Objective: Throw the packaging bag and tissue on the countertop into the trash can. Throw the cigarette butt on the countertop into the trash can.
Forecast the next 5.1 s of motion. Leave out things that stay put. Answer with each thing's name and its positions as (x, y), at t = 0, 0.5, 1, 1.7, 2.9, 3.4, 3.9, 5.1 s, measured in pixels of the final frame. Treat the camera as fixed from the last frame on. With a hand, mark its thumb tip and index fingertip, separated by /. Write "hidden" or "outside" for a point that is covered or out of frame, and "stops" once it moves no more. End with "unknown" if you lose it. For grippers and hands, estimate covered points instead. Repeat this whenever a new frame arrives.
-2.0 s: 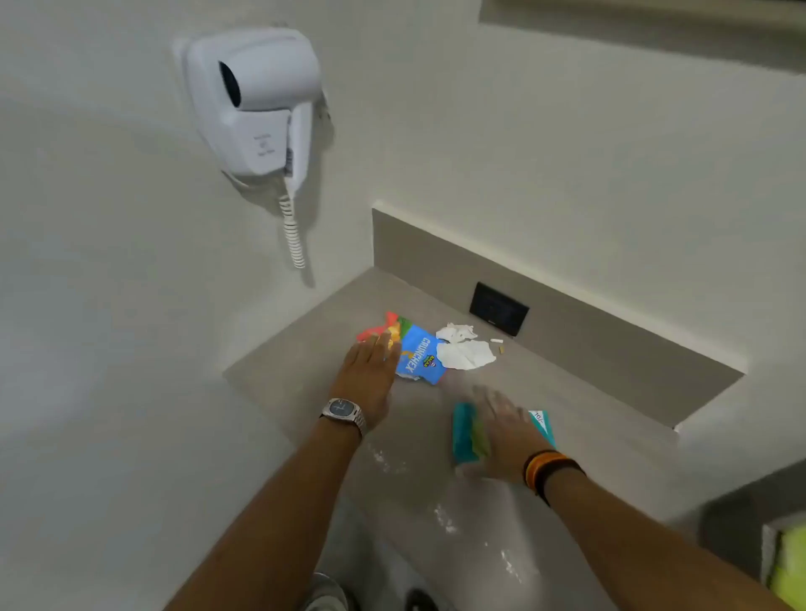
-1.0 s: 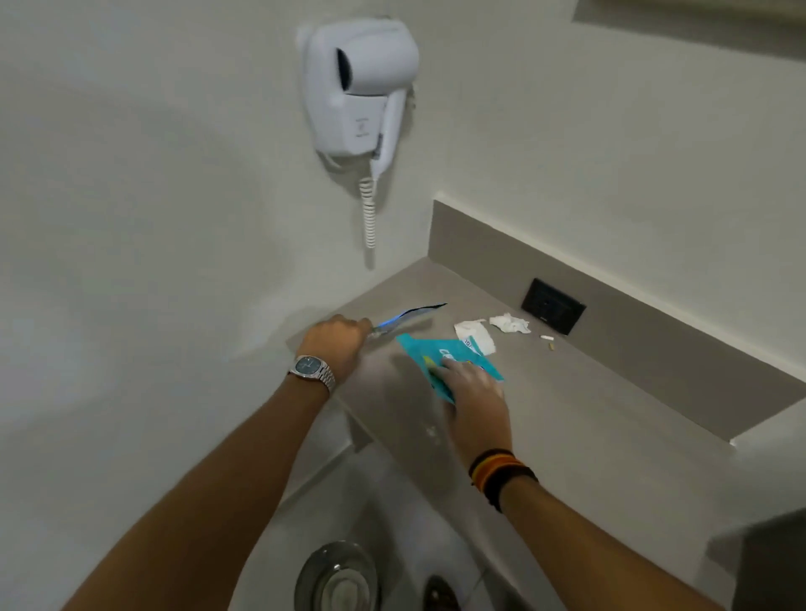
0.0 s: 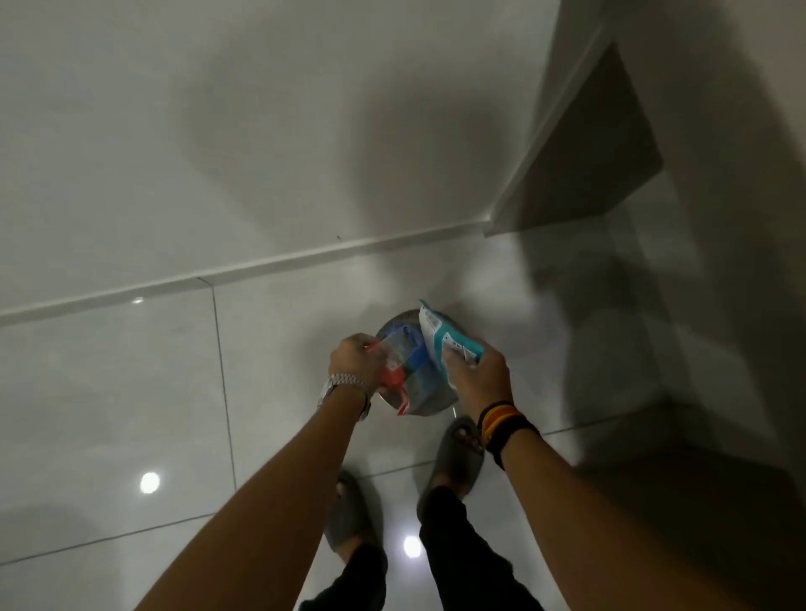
blue and red packaging bag: (403, 365) (404, 392) stops
teal packaging bag: (448, 340) (417, 362) stops
large white tissue: outside outside outside outside outside (405, 381) (427, 382) (427, 382)
small crumpled white tissue: outside outside outside outside outside (458, 355) (439, 356) (439, 356)
left hand: (383, 350)/(386, 351) (381, 358)/(377, 301) unknown
right hand: (446, 348)/(456, 345) (443, 380)/(456, 319) unknown

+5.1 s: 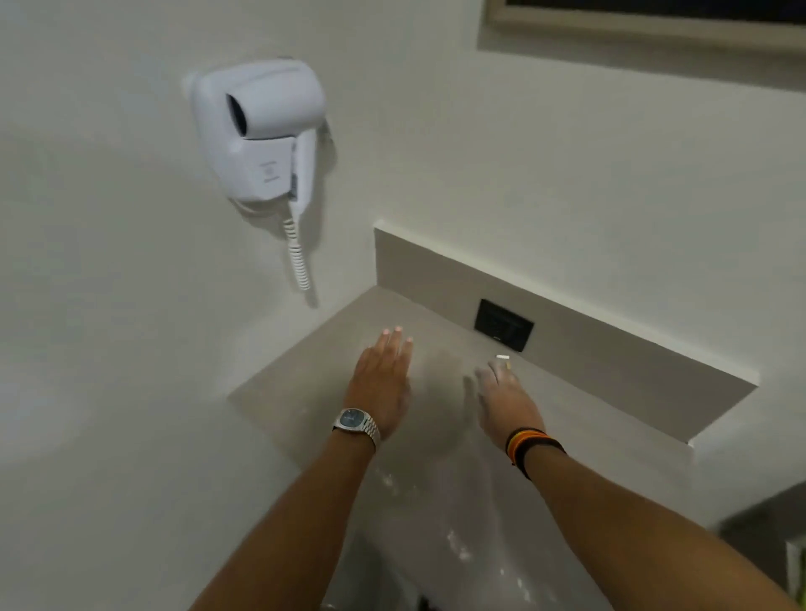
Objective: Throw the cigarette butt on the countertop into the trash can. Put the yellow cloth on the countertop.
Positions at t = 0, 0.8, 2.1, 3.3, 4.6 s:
left hand: (408, 380)/(410, 347) (484, 393)/(489, 381) outside outside/(173, 557) outside
right hand: (489, 391)/(483, 374) (525, 392)/(515, 376) outside outside/(234, 535) outside

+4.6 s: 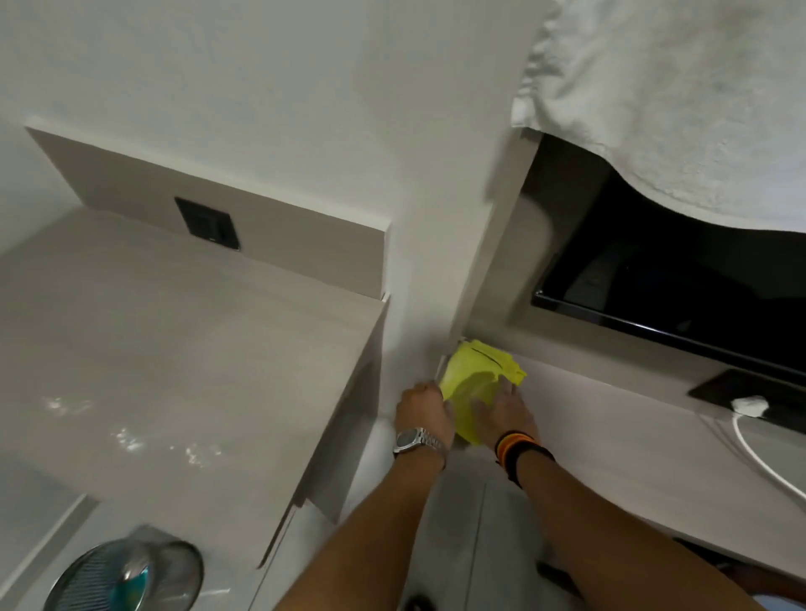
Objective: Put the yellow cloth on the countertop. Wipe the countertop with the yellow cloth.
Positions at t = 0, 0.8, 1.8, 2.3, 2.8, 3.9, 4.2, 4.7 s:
yellow cloth: (479, 382) (272, 381) (175, 406) hidden hidden (244, 396) (247, 423) (182, 437)
round metal trash can: (123, 580) (123, 580) (123, 580) (110, 588) (84, 601) (83, 592) (83, 599) (60, 587)
left hand: (447, 402)/(436, 395) (220, 416)/(208, 406) outside outside outside outside outside outside
right hand: (476, 399)/(504, 378) (291, 385)/(300, 338) outside (131, 580)/(152, 556) (114, 572)/(122, 572) (231, 438)/(250, 407) (239, 430)/(256, 392) (175, 454)/(201, 411)

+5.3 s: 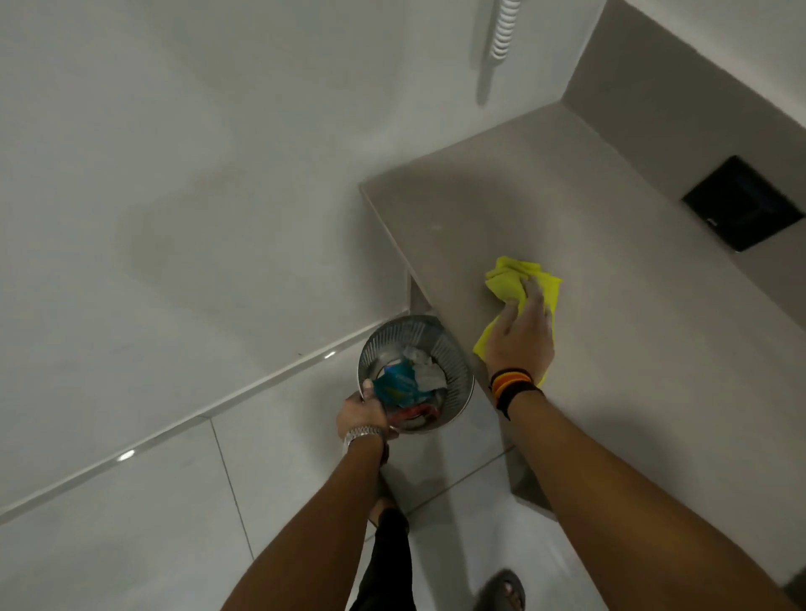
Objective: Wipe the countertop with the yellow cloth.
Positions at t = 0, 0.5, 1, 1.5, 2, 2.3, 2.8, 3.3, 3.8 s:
yellow cloth: (520, 309) (374, 330) (479, 238) (357, 259) (353, 443) (373, 478) (400, 466) (384, 500) (388, 527)
round metal trash can: (416, 374) (382, 356) (390, 330) (358, 335) (345, 443) (364, 476) (393, 461) (380, 516) (380, 516)
left hand: (366, 378)/(377, 400) (343, 359)/(358, 386) (345, 337)/(361, 362) (315, 348)/(332, 368) (298, 462)/(316, 481) (321, 494)/(338, 519) (368, 475)/(377, 488) (343, 448)/(364, 464) (356, 436)/(339, 396)
right hand: (515, 306)/(528, 282) (396, 327)/(393, 299) (472, 251)/(480, 224) (375, 294)/(364, 259) (378, 422)/(363, 399) (392, 461)/(384, 432) (410, 454)/(405, 437) (393, 448)/(375, 467) (445, 477)/(440, 447)

